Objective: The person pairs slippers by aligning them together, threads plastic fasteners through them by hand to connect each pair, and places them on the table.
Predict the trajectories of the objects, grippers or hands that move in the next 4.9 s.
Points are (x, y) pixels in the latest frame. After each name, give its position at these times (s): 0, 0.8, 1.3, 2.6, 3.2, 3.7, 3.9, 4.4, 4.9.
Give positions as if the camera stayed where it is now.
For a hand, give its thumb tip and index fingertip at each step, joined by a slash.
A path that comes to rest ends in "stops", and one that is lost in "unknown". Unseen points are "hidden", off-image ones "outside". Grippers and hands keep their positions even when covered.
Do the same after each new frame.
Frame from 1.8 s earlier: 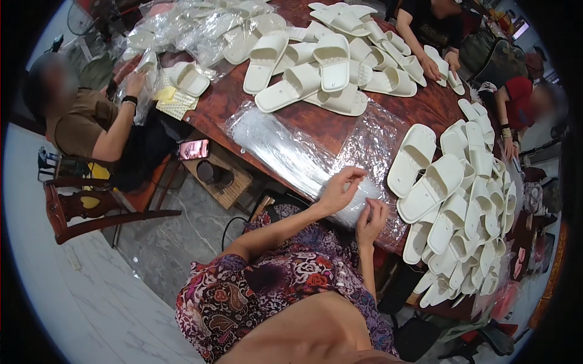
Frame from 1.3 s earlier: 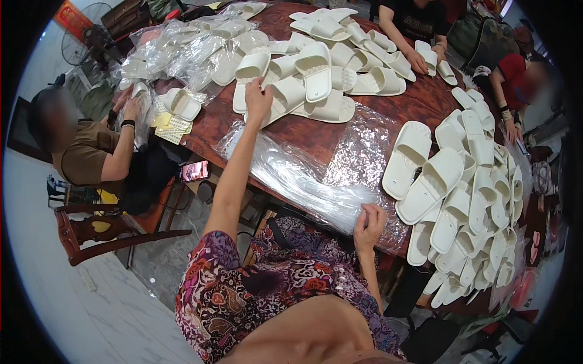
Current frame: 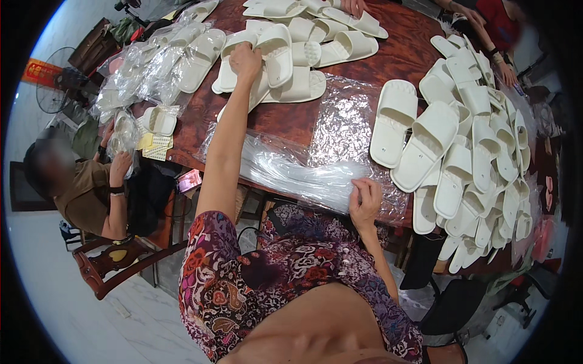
white slipper: (235, 60) (284, 135) (307, 163) (308, 165) (310, 166) (302, 158) (300, 157) stops
white slipper: (277, 55) (324, 160) (343, 185) (342, 186) (340, 186) (339, 171) stops
left hand: (260, 50)/(250, 47) (300, 140)/(290, 134) (326, 173)/(319, 167) (323, 171)/(328, 165) (299, 155)/(299, 137) (287, 150)/(286, 133) (285, 145)/(284, 131) (288, 156)/(288, 143) (326, 169)/(314, 152)
right hand: (356, 188)/(356, 181) (359, 185)/(358, 179) (373, 185)/(372, 176) (367, 147)/(370, 139) (348, 192)/(366, 161) (346, 167)/(361, 139) (344, 163)/(358, 137) (353, 177)/(361, 164) (354, 177)/(361, 166)

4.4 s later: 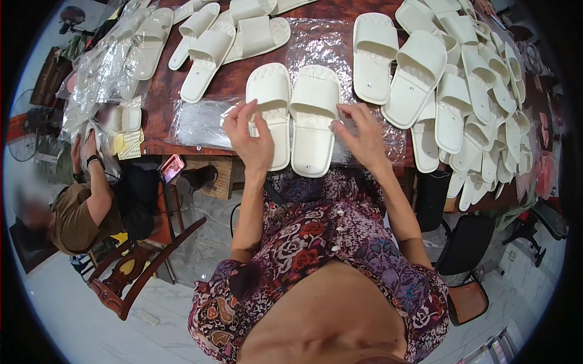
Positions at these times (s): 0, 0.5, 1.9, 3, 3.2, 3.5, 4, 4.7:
white slipper: (374, 57) (374, 57) (374, 57) (373, 66) (370, 83) (366, 99) (366, 103) (365, 116)
white slipper: (414, 78) (414, 78) (414, 76) (414, 81) (414, 96) (407, 112) stops
left hand: (257, 116)/(254, 102) (303, 121)/(286, 105) (297, 120)/(283, 107) (300, 119)/(286, 105) (300, 119)/(286, 105) (293, 121)/(284, 109) (355, 104)/(351, 75) (364, 86)/(360, 75)
right hand: (336, 123)/(342, 108) (336, 123)/(342, 110) (388, 56)/(399, 62) (394, 59)/(402, 70) (393, 74)/(402, 85) (386, 94)/(392, 103) (385, 101)/(392, 107) (383, 107)/(390, 110)

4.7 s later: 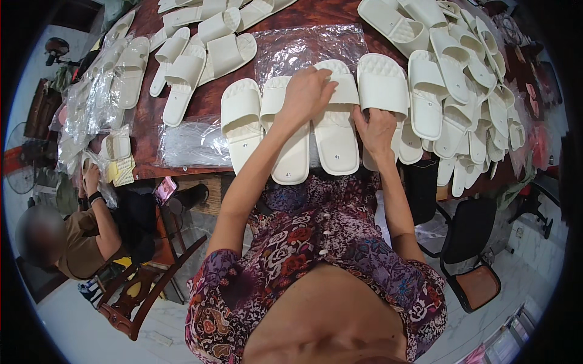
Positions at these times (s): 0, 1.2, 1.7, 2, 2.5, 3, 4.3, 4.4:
white slipper: (242, 126) (242, 126) (242, 126) (242, 126) (242, 126) (242, 131) (239, 138) (239, 138)
white slipper: (335, 118) (333, 120) (335, 116) (333, 115) (337, 112) (341, 92) (339, 99) (339, 99)
white slipper: (383, 109) (380, 106) (382, 105) (381, 109) (379, 98) (387, 81) (388, 98) (388, 98)
left hand: (332, 88)/(328, 78) (336, 69)/(337, 61) (256, 110)/(253, 96) (273, 123)/(270, 106) (267, 122)/(269, 104) (265, 124)/(267, 108) (199, 109)/(194, 100) (199, 109)/(194, 99)
right hand: (356, 105)/(363, 107) (352, 107)/(361, 100) (358, 112)/(365, 106) (356, 108)/(362, 104) (359, 104)/(364, 100) (368, 78)/(374, 77) (313, 139)/(313, 120) (313, 140)/(312, 120)

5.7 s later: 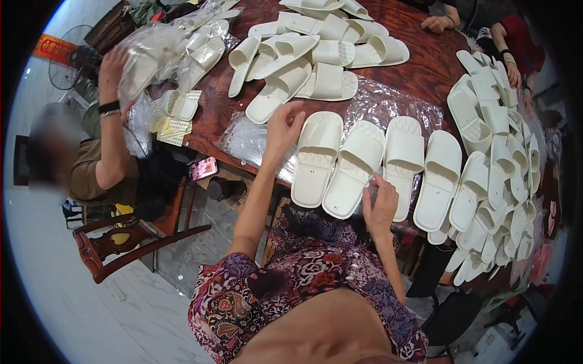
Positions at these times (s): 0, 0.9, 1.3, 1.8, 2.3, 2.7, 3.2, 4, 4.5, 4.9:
white slipper: (377, 53) (377, 53) (377, 53) (385, 59) (376, 34) (366, 14) (348, 50) (385, 171) (380, 176) (377, 177)
white slipper: hidden (359, 29) (359, 29) (359, 29) (359, 29) (383, 40) (392, 81) (349, 112) stops
left hand: (303, 114)/(299, 103) (332, 75)/(315, 56) (365, 75)/(361, 60) (390, 54)/(385, 53) (371, 15)/(377, 17) outside outside (395, 190)/(395, 174) (338, 161)/(342, 151) (332, 155)/(326, 148)
right hand: (368, 190)/(376, 174) (364, 192)/(373, 175) (363, 193)/(372, 175) (360, 193)/(368, 176) (360, 191)/(368, 174) (359, 189)/(368, 171) (368, 187)/(376, 172) (416, 191)/(421, 181) (419, 182)/(428, 171) (392, 114)/(397, 103)

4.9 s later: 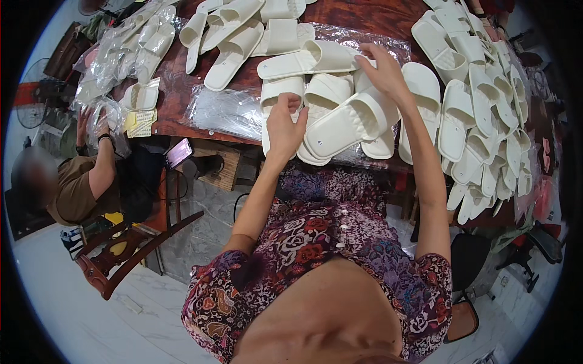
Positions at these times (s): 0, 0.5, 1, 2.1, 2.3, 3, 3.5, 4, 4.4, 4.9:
white slipper: (279, 109) (281, 106) (255, 89) (241, 63) stops
white slipper: (325, 98) (324, 100) (299, 100) (284, 68) stops
white slipper: (353, 122) (353, 122) (353, 122) (353, 122) (354, 117) (361, 119) (370, 100) (375, 93) stops
white slipper: (312, 59) (315, 60) (330, 60) (331, 81) (330, 80) (327, 84) (323, 82) (322, 92) stops
left hand: (303, 108)/(296, 102) (308, 100)/(298, 100) (283, 86)/(276, 87) (300, 87)/(298, 77) (314, 102)/(311, 90) (321, 112)/(302, 79) (331, 111)/(303, 85) (310, 122)/(315, 99) (358, 157)/(369, 145) (370, 147)/(381, 140)
right hand: (357, 57)/(361, 46) (343, 56)/(344, 54) (376, 50)/(369, 51) (367, 73)/(366, 62) (387, 99)/(390, 87) (370, 114)/(384, 83) (373, 86)/(375, 60) (394, 148)/(395, 141) (380, 160)/(385, 152) (387, 165)/(392, 155)

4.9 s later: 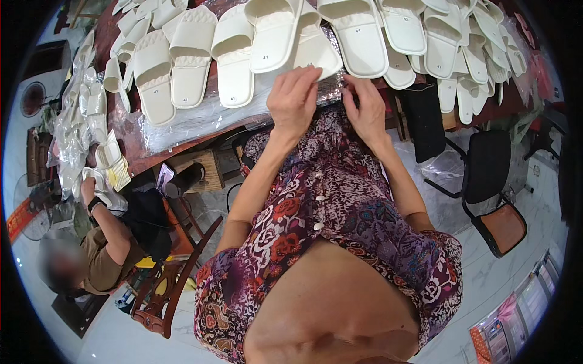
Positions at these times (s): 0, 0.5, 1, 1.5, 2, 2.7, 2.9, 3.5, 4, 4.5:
white slipper: (314, 45) (312, 43) (311, 43) (310, 44) (308, 45) (298, 52) stops
thin clear plastic fastener: hidden hidden hidden hidden hidden (360, 91) (378, 89) (434, 90) (471, 81) (351, 59)
left hand: (313, 83)/(318, 70) (305, 80)/(309, 69) (309, 82)/(313, 70) (314, 87)/(318, 74) (316, 86)/(320, 73) (318, 95)/(320, 74) (314, 96)/(319, 74) (319, 95)/(323, 74) (323, 97)/(320, 74) (341, 96)/(349, 81)
right hand: (347, 92)/(347, 79) (341, 74)/(342, 67) (341, 75)/(344, 69) (339, 81)/(342, 77) (342, 89)/(342, 81) (387, 84)/(383, 84) (402, 82)/(401, 82) (464, 79)/(463, 87) (490, 75)/(486, 82) (360, 11)/(354, 19)

